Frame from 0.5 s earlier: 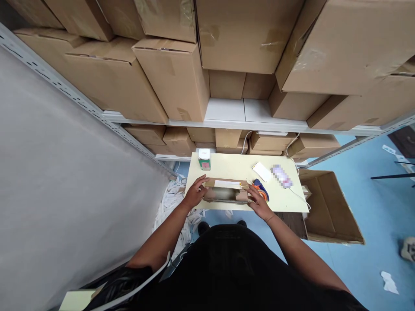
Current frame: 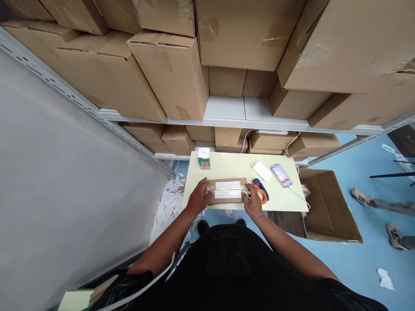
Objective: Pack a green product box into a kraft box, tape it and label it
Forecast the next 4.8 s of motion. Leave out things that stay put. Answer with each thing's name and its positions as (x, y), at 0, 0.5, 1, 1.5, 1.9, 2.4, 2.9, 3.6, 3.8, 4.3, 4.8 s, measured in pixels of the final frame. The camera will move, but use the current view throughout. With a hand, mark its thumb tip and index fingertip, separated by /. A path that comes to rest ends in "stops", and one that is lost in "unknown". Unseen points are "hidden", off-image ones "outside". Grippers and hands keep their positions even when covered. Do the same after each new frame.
small kraft box: (228, 191) (229, 189) (229, 191) (224, 197) (219, 197) (223, 198) (225, 197) (231, 194) (234, 195) stops
blue and orange tape dispenser: (261, 191) (257, 189) (263, 188) (226, 186) (223, 188) (221, 189) (222, 189) (250, 191) (270, 198) (265, 204) (271, 200)
left hand: (211, 191)/(211, 183) (219, 190)/(223, 189) (224, 186)/(224, 191) (217, 184)/(219, 186) (198, 189)/(200, 191) (203, 193)/(202, 183) (222, 207)/(220, 189) (225, 206)/(220, 185) (226, 207)/(222, 186) stops
right hand: (244, 192)/(245, 184) (257, 190)/(255, 185) (269, 191)/(268, 188) (241, 189)/(234, 175) (241, 188)/(231, 178) (236, 190)/(228, 179) (235, 189)/(225, 178) (261, 191)/(252, 182) (282, 198)/(271, 188) (275, 207)/(265, 196) (282, 199)/(270, 192)

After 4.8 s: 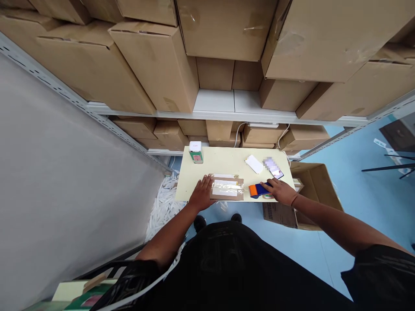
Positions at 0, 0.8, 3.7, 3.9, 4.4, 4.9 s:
small kraft box: (225, 189) (223, 186) (221, 187) (225, 188) (226, 206) outside
left hand: (218, 199)/(214, 178) (207, 184)/(203, 176) (205, 189)/(206, 182) (209, 191)/(208, 182) (204, 238)/(206, 231) outside
right hand: (271, 189)/(260, 183) (261, 193)/(263, 191) (240, 188)/(241, 184) (242, 189)/(242, 185) (242, 196)/(240, 194) (205, 281)/(206, 268)

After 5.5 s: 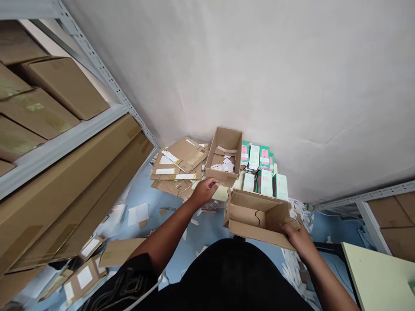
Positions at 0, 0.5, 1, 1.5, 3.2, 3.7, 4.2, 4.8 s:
small kraft box: (259, 219) (247, 198) (243, 202) (244, 197) outside outside stops
green product box: (412, 288) (412, 288) (412, 288) (412, 288) (412, 288) (412, 288) outside outside
crumpled white paper: hidden hidden hidden (230, 154) outside outside outside hidden
left hand: (218, 184)/(219, 185) (231, 159)/(229, 157) unknown
right hand: (283, 224)/(280, 225) (268, 198)/(267, 202) (262, 209)/(260, 209) (266, 204)/(264, 205) outside outside outside outside

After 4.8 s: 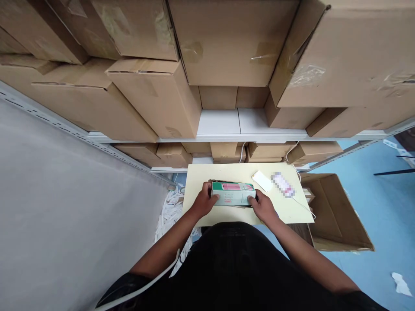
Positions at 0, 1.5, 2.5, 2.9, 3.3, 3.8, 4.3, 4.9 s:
small kraft box: (232, 194) (233, 208) outside outside outside outside outside (211, 292)
green product box: (233, 194) (230, 204) outside outside outside outside outside (209, 268)
left hand: (216, 196)/(214, 189) (220, 220)/(216, 215) unknown
right hand: (249, 196)/(249, 195) (250, 202)/(250, 201) outside outside outside outside outside (238, 276)/(233, 264)

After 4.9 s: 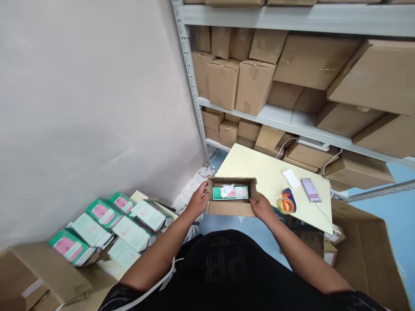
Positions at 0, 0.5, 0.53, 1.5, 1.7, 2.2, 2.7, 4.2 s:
small kraft box: (231, 196) (246, 175) (247, 174) (257, 165) (256, 166) (257, 165) (255, 164) (252, 165)
green product box: (231, 193) (246, 173) (247, 171) hidden hidden hidden hidden hidden
blue and orange tape dispenser: (287, 202) (287, 202) (287, 202) (287, 202) (287, 202) (285, 196) (266, 160) (256, 160)
crumpled white paper: (227, 190) (244, 170) (245, 169) hidden hidden hidden hidden hidden
left hand: (210, 192)/(211, 182) (240, 156)/(236, 161) (242, 155)/(237, 160) (247, 156)/(248, 157) (248, 158)/(247, 159) (254, 158)/(254, 161) (254, 152)/(257, 160) (245, 167)/(249, 155)
right hand: (252, 198)/(250, 195) (263, 181)/(265, 175) (263, 180)/(266, 175) (268, 171)/(270, 171) (267, 174)/(272, 171) (288, 196)/(289, 198) (272, 165)/(272, 155) (263, 165)/(261, 156)

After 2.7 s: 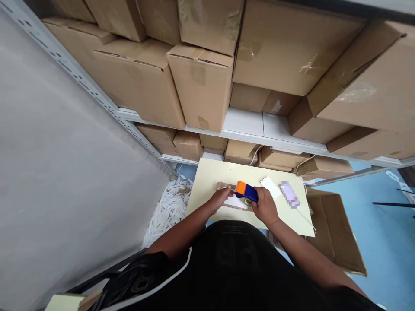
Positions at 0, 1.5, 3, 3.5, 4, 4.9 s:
blue and orange tape dispenser: (246, 193) (234, 193) (264, 212) (264, 201) (259, 201) (266, 225)
left hand: (230, 186)/(235, 193) (222, 204)/(224, 186) (227, 200)/(225, 184) (220, 204)/(219, 189) (219, 188)/(215, 193) (260, 212)/(258, 216)
right hand: (255, 201)/(253, 187) (243, 199)/(238, 186) (269, 212)/(267, 207) (255, 211)/(256, 198) (256, 199)/(256, 198) (271, 232)/(272, 220)

